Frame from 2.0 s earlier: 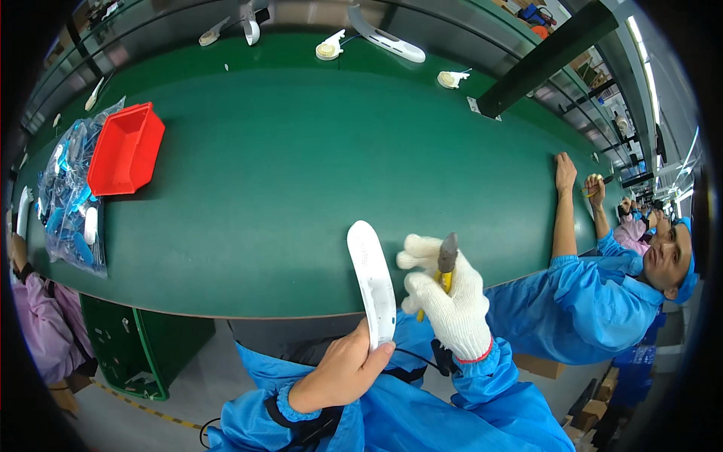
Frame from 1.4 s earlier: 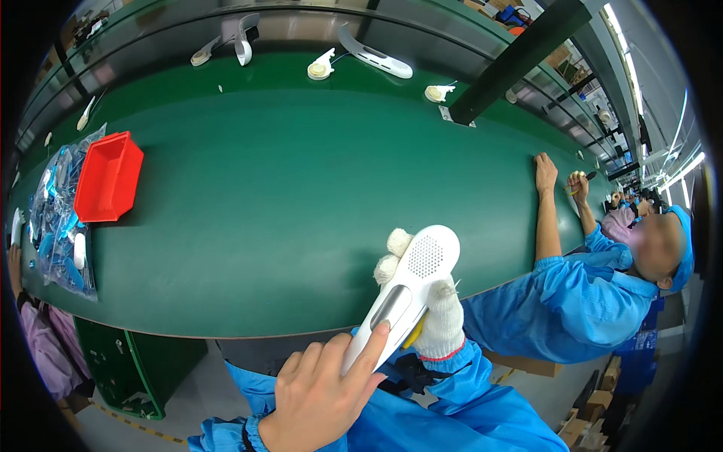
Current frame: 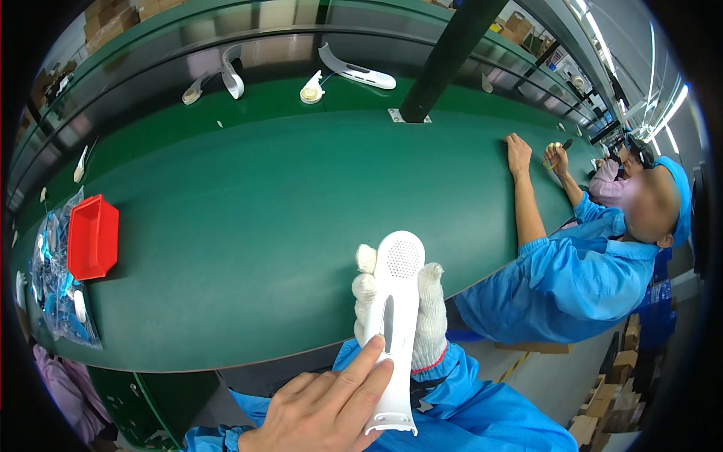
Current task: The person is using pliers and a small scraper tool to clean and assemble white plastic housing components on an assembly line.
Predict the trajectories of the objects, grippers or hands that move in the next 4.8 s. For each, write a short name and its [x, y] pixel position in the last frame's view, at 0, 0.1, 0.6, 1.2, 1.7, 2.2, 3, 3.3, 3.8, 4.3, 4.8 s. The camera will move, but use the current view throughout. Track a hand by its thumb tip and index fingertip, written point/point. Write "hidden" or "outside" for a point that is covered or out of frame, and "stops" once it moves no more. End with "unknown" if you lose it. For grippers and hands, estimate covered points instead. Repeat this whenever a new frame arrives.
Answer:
white curved plastic housing: [393, 328] [391, 325] [367, 310] [301, 205] [227, 104] [233, 105] stops
white curved plastic housing: [230, 76] [230, 76] [230, 76] [230, 76] [230, 76] [284, 61] [228, 386] [254, 373] [252, 361] [235, 355] [240, 345]
yellow-handled cutting pliers: [394, 345] [393, 343] [392, 335] [335, 221] [351, 213] [332, 231] [294, 267] [325, 250] [327, 315] [290, 288] [292, 272]
left hand: [374, 425]/[386, 368] [373, 415]/[385, 359] [319, 349]/[335, 324] [247, 263]/[251, 246] [185, 133]/[194, 118] [234, 231]/[240, 212] [268, 347]/[332, 344] [267, 346]/[331, 361] [285, 343]/[339, 357] [281, 344]/[335, 357] [287, 346]/[340, 359]
right hand: [442, 262]/[365, 254] [438, 260]/[365, 253] [415, 261]/[365, 256] [326, 198]/[312, 203] [342, 205]/[327, 207] [304, 79]/[318, 78] [275, 290]/[278, 271] [306, 258]/[297, 247] [311, 314]/[300, 319] [273, 284]/[272, 307] [277, 267]/[280, 293]

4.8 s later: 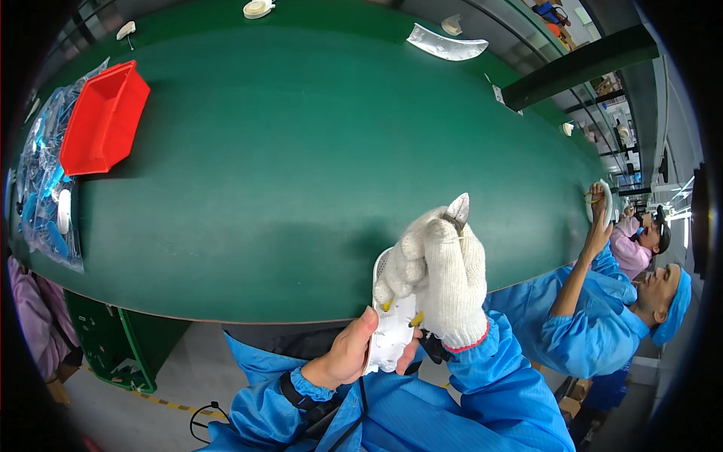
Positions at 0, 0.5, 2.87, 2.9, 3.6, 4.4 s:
white curved plastic housing: [391, 319] [393, 315] [406, 299] stops
yellow-handled cutting pliers: [450, 226] [455, 222] [489, 223] [488, 224] [488, 224] [497, 225]
left hand: [366, 304]/[419, 327] [368, 306]/[420, 330] [377, 298]/[428, 314] stops
right hand: [436, 215]/[414, 246] [438, 212]/[419, 234] [474, 214]/[454, 233] [471, 215]/[453, 232] [476, 211]/[450, 235] [479, 212]/[458, 233]

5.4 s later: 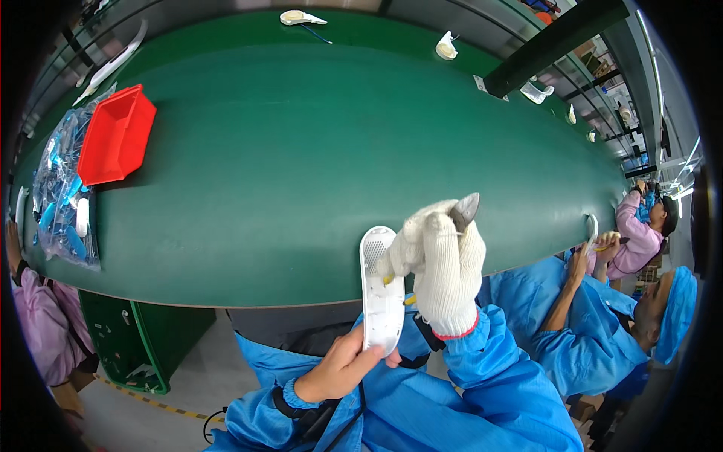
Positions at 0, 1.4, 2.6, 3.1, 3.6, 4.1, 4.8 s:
white curved plastic housing: [382, 292] [387, 259] [375, 255] [369, 264] [414, 235] [404, 243] [410, 252]
yellow-handled cutting pliers: [458, 221] [454, 226] [443, 247] [493, 250] [426, 307] [409, 328] hidden
left hand: [382, 344]/[397, 329] [386, 304]/[403, 303] [381, 306]/[393, 312] [372, 318]/[383, 319] [388, 340]/[388, 277] [375, 341]/[378, 287] [360, 340]/[385, 314]
right hand: [435, 215]/[417, 228] [436, 219]/[417, 229] [418, 240]/[405, 246] [462, 251]/[448, 235] [414, 281]/[393, 223] [417, 281]/[372, 224] [461, 246]/[378, 216]

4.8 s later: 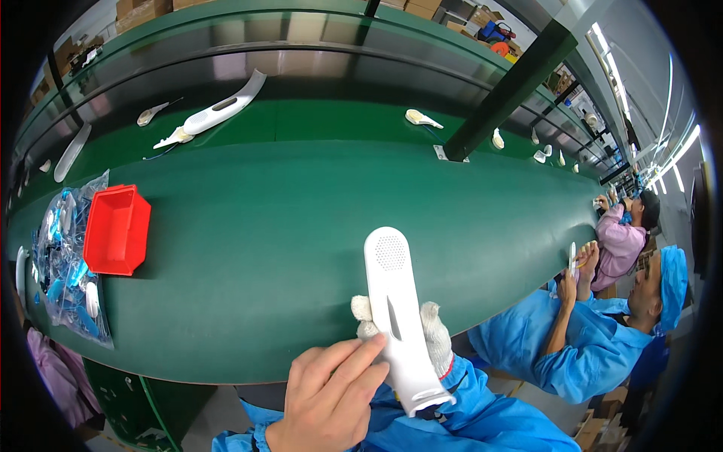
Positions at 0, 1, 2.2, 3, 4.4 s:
white curved plastic housing: [399, 316] [377, 316] [345, 114] [401, 127] [401, 127]
white curved plastic housing: [226, 108] [226, 108] [226, 108] [256, 83] [308, 374]
yellow-handled cutting pliers: hidden [410, 373] hidden hidden [429, 378]
left hand: [366, 388]/[382, 365] [373, 364]/[387, 325] [263, 327]/[267, 312] [261, 326]/[264, 314] [285, 379]/[339, 378]
right hand: [437, 304]/[367, 292] [404, 311]/[368, 306] [319, 79]/[326, 71] [263, 121]/[268, 113] [428, 378]/[413, 388]

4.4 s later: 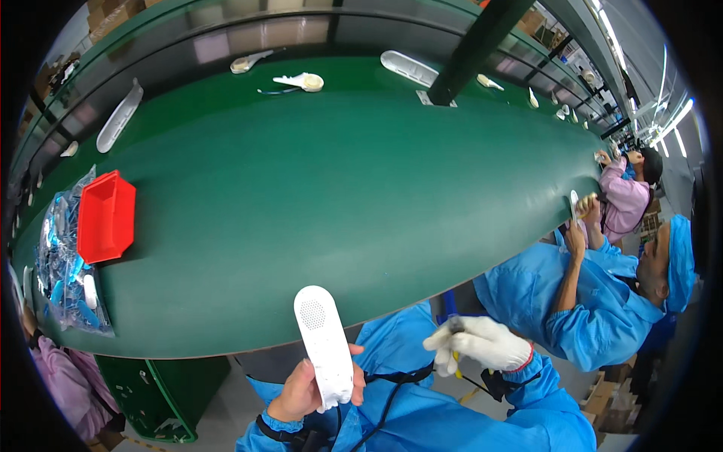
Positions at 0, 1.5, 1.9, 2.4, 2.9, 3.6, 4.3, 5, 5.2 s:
white curved plastic housing: [325, 345] [300, 351] [298, 350] [304, 347] [306, 348] [305, 341] [310, 340] [312, 306] [312, 306]
yellow-handled cutting pliers: [455, 337] [296, 294] [295, 273] [292, 267] [301, 282] [324, 272] [332, 270] [344, 285] [337, 287]
left hand: [300, 353]/[359, 345] [284, 345]/[344, 351] [280, 341]/[340, 349] [284, 344]/[348, 352] [292, 343]/[346, 347] [291, 343]/[346, 351] [305, 373]/[346, 364] [330, 350]/[347, 347] [330, 350]/[345, 347]
right hand: [454, 337]/[438, 349] [268, 297]/[269, 305] [273, 285]/[271, 290] [276, 264]/[275, 291] [279, 278]/[283, 299] [307, 267]/[302, 287] [308, 269]/[302, 283] [321, 284]/[313, 297] [314, 287]/[307, 299]

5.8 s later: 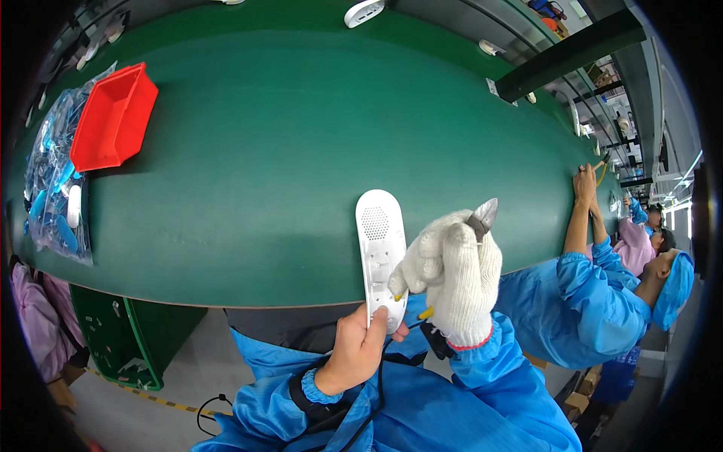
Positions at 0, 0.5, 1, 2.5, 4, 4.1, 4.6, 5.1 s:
white curved plastic housing: [382, 260] [383, 258] [380, 255] [385, 252] [426, 150] [430, 59] [405, 17] [458, 16]
yellow-handled cutting pliers: [476, 227] [461, 226] [444, 225] [468, 261] [458, 190] [472, 113] [452, 41] [406, 184]
left hand: [382, 307]/[398, 311] [381, 306]/[398, 311] [382, 307]/[393, 309] [384, 306]/[398, 312] [368, 273]/[363, 204] [319, 252]/[310, 199] [307, 243]/[309, 217] [360, 249]/[352, 257]
right hand: [458, 219]/[429, 248] [438, 221]/[418, 240] [431, 218]/[407, 232] [433, 264]/[414, 261] [413, 204]/[414, 150] [417, 126]/[445, 72] [436, 21]/[425, 32] [421, 161]/[369, 173]

